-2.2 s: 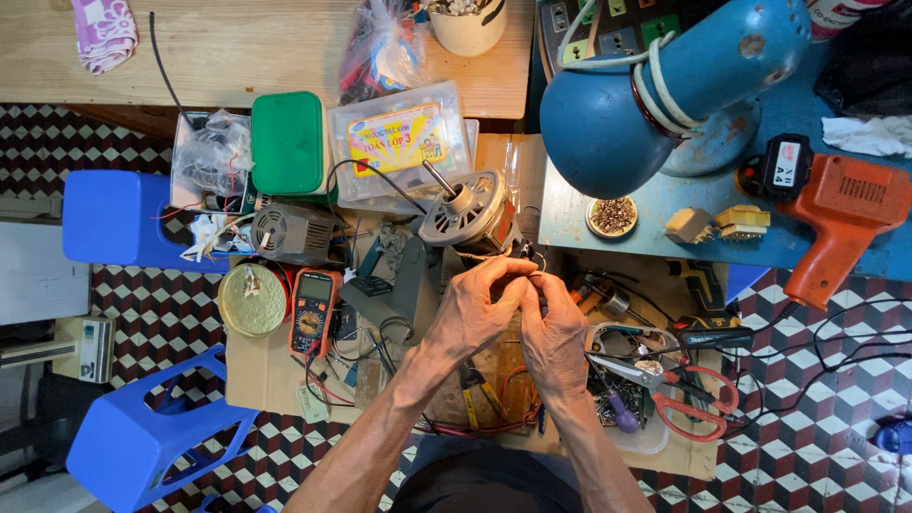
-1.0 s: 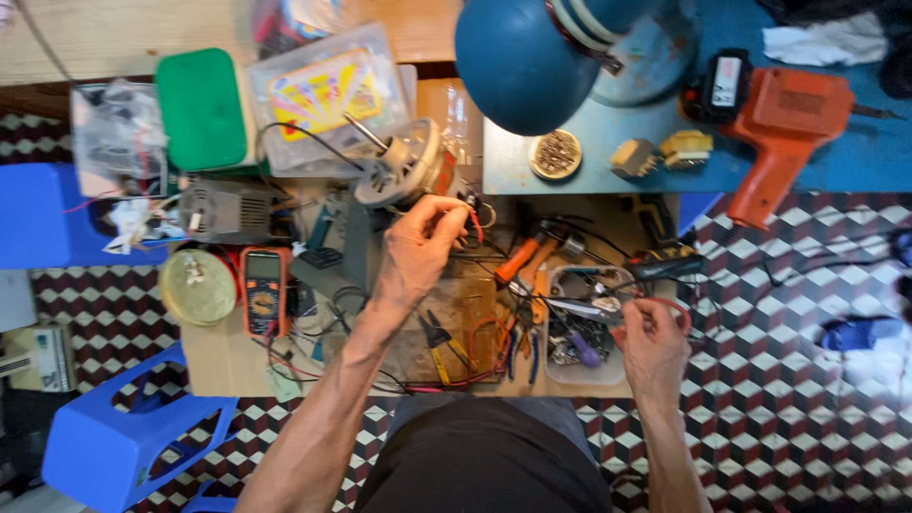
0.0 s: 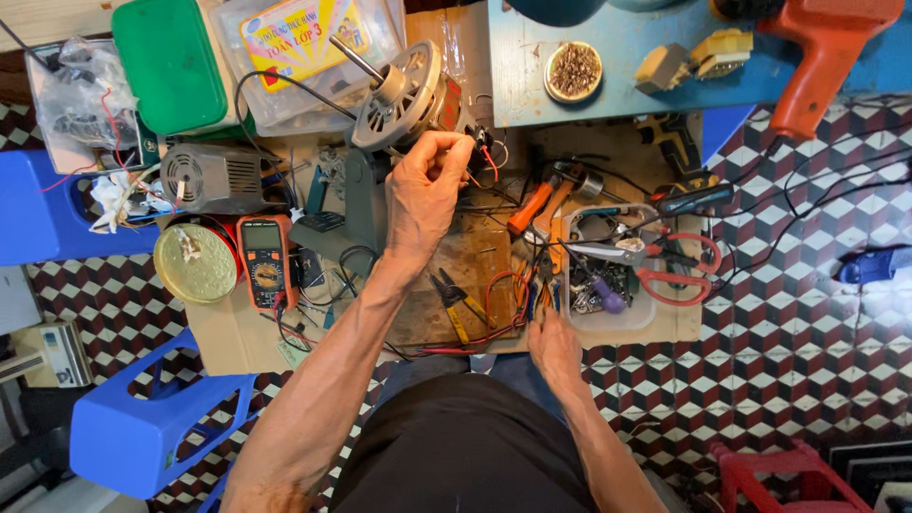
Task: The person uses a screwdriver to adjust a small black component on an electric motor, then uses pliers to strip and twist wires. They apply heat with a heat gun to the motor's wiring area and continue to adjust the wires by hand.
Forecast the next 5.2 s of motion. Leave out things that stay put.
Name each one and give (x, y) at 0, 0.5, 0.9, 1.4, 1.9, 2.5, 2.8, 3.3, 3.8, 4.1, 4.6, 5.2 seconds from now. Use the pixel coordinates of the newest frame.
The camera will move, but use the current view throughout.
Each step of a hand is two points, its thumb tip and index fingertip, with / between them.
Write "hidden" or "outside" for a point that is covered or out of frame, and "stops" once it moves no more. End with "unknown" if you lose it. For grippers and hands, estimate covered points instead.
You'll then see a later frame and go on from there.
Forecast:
yellow-handled wire stripping pliers: (459, 304) (445, 296) (500, 295) (519, 206) (499, 195) stops
left hand: (465, 144)/(466, 146) (471, 148)/(477, 139) (481, 160)/(484, 154) (491, 170)/(492, 162) (483, 173)/(485, 167) (483, 174)/(484, 170) (480, 171)/(482, 166) stops
right hand: (527, 315)/(540, 306) (449, 305)/(461, 279) (520, 296)/(512, 259) (524, 215)/(536, 173) (513, 228)/(528, 166) (516, 230)/(520, 173) (512, 227)/(519, 173) (522, 230)/(524, 180) (516, 224)/(523, 174) (503, 215)/(519, 178) (498, 217)/(516, 184) (490, 218)/(515, 186)

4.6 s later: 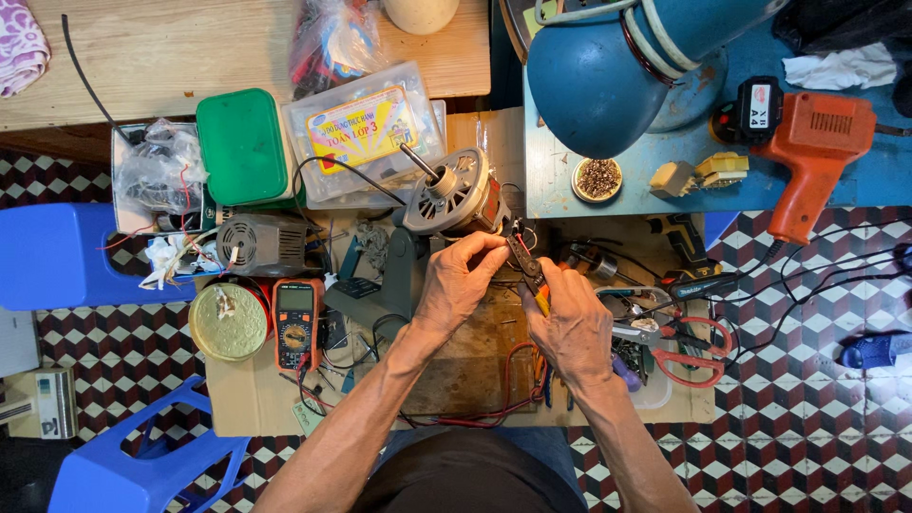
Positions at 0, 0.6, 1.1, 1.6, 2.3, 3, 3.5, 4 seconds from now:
yellow-handled wire stripping pliers: (533, 279) (532, 279) (537, 278) (542, 279) (629, 280) (509, 349) stops
left hand: (503, 251)/(504, 245) (502, 251)/(504, 244) (511, 253)/(509, 244) (508, 251)/(510, 242) (510, 257)/(515, 252) (517, 260)/(522, 248) (519, 262)/(521, 255) (524, 264)/(523, 258)
right hand: (522, 291)/(540, 263) (515, 292)/(539, 264) (533, 288)/(548, 270) (528, 288)/(536, 274) (609, 278)/(588, 277) (555, 275)/(564, 253) (533, 268)/(534, 252) (542, 258)/(535, 269)

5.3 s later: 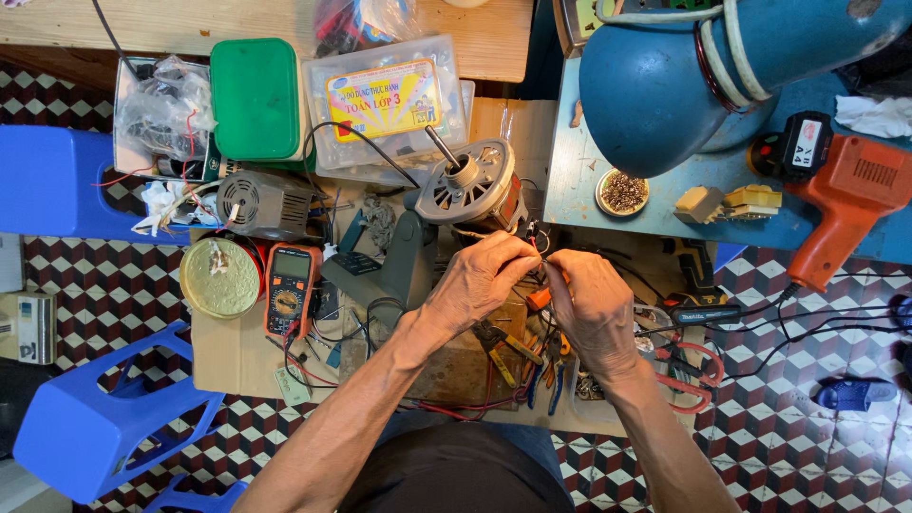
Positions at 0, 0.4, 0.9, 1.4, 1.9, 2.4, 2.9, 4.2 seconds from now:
left hand: (531, 262)/(532, 255) (532, 262)/(533, 256) (532, 261)/(532, 256) (530, 264)/(530, 256) (511, 239)/(503, 231) (526, 247)/(515, 244) (516, 240)/(508, 237) (522, 240)/(510, 241)
right hand: (549, 270)/(555, 259) (560, 259)/(550, 267) (550, 269)/(554, 257) (557, 258)/(550, 265) (558, 252)/(554, 247) (567, 250)/(557, 250) (545, 235)/(533, 234) (541, 248)/(542, 240)

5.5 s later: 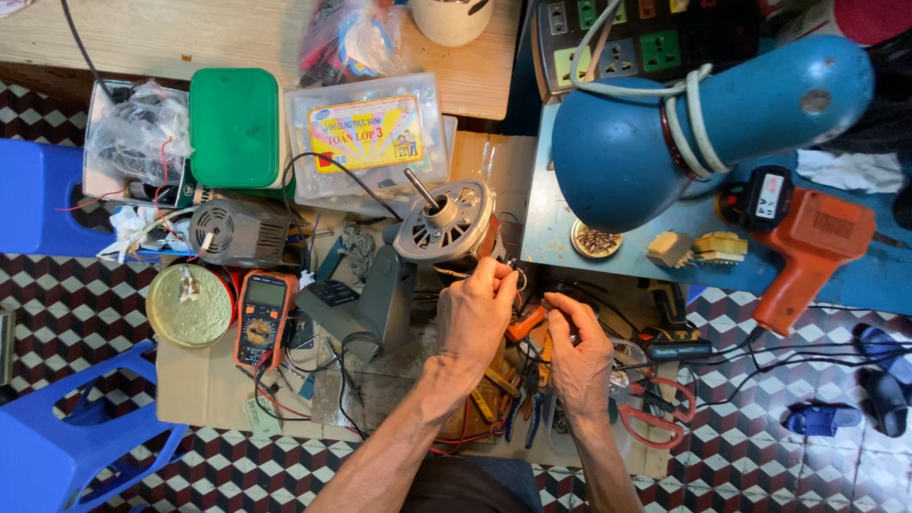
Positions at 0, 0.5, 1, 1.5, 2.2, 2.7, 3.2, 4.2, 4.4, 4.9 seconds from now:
orange soldering gun: (814, 245) (814, 245) (814, 245) (799, 204) (892, 463) (728, 417) (707, 414) (672, 297) (667, 298) (662, 303)
electric fan motor on grey stand: (447, 224) (447, 224) (447, 224) (447, 224) (447, 224) (466, 224) (464, 230) (444, 266) (444, 275) (444, 275)
thin red and black motor wires: (517, 284) (521, 275) (510, 282) (501, 295) (501, 295) (501, 295) (501, 295) (501, 295) (501, 295) (504, 303)
left hand: (514, 273)/(506, 280) (523, 251)/(513, 255) (499, 255)/(494, 245) (402, 384)/(402, 376) (453, 258)/(385, 217) (452, 258)/(415, 215) (433, 255)/(403, 218) (399, 291)/(366, 264) (456, 341)/(444, 326) (510, 309)/(494, 288)
right hand: (555, 312)/(549, 296) (648, 426)/(643, 413) (694, 383)/(702, 368) (738, 229)/(807, 222) (812, 368)/(868, 336) (666, 383)/(686, 360) (647, 391)/(658, 376) (625, 303)/(645, 289) (619, 301)/(635, 288) (617, 297)/(639, 280)

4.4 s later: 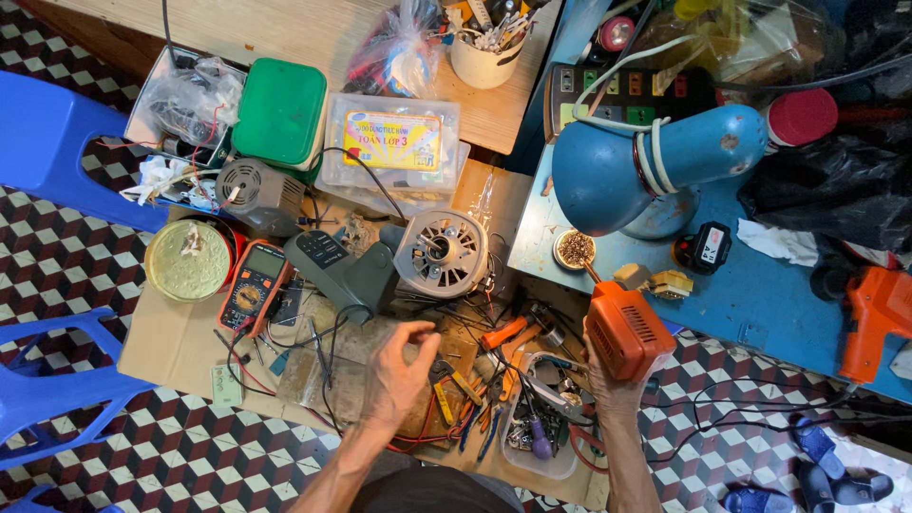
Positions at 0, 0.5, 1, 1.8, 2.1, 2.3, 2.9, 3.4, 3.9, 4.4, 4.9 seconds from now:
orange soldering gun: (626, 331) (621, 331) (648, 322) (652, 329) (654, 328) (659, 329) (663, 330) (667, 336) (622, 360) (587, 339) (595, 346)
thin red and black motor wires: (487, 286) (486, 298) (489, 293) (491, 299) (492, 298) (494, 299) (496, 295) (498, 297) stops
left hand: (433, 338)/(424, 323) (487, 317)/(476, 296) (490, 311)/(479, 294) (494, 316)/(485, 307) (494, 318)/(487, 307) (495, 316)/(491, 307) (496, 305)/(494, 305) (497, 306)/(493, 304) (499, 305)/(495, 309) (501, 306)/(490, 295) (501, 313)/(497, 307)
right hand: (584, 334)/(599, 325) (583, 328)/(604, 315) (599, 319)/(606, 316) (606, 334)/(618, 325) (608, 336)/(623, 322) (609, 332)/(617, 323) (611, 333)/(620, 324) (615, 339)/(623, 336) (583, 383)/(584, 383) (554, 370)/(570, 340) (558, 370)/(566, 367)

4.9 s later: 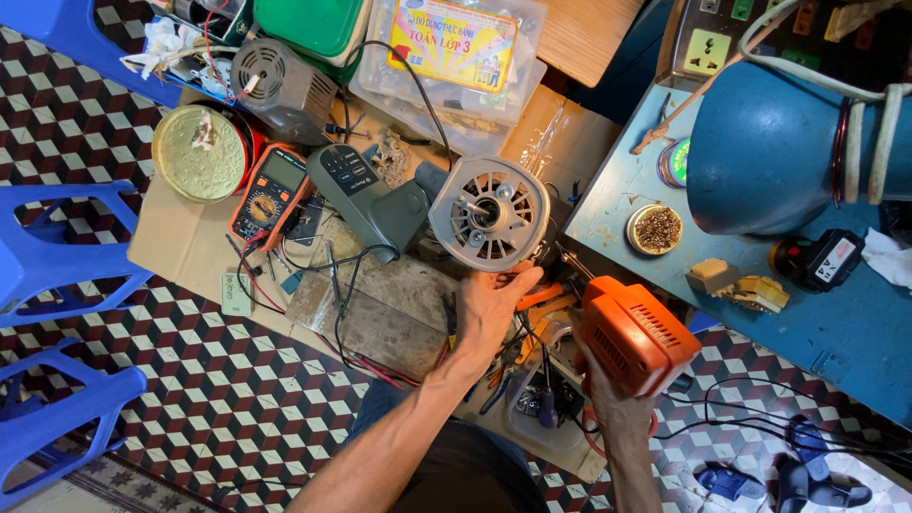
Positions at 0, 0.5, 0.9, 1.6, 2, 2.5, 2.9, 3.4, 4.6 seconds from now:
orange soldering gun: (636, 336) (653, 352) (655, 354) (653, 346) (646, 340) (642, 337) (639, 331) (641, 331) (694, 347)
thin red and black motor wires: (540, 259) (534, 267) (534, 268) (540, 261) (541, 254) (543, 251) (541, 250) (539, 257) (520, 260)
left hand: (535, 274)/(531, 265) (535, 298)/(531, 291) (531, 278)/(528, 276) (535, 272)/(536, 270) (536, 263)/(535, 262) (537, 253)/(535, 258) (534, 256)/(535, 266) (528, 277)/(534, 268) (508, 272)/(509, 268)
right hand: (582, 346)/(590, 343) (591, 352)/(590, 361) (595, 356)/(596, 365) (592, 348)/(596, 350) (588, 345)/(597, 340) (585, 344)/(595, 339) (584, 339)/(596, 332) (584, 339)/(589, 341) (634, 333)/(633, 343)

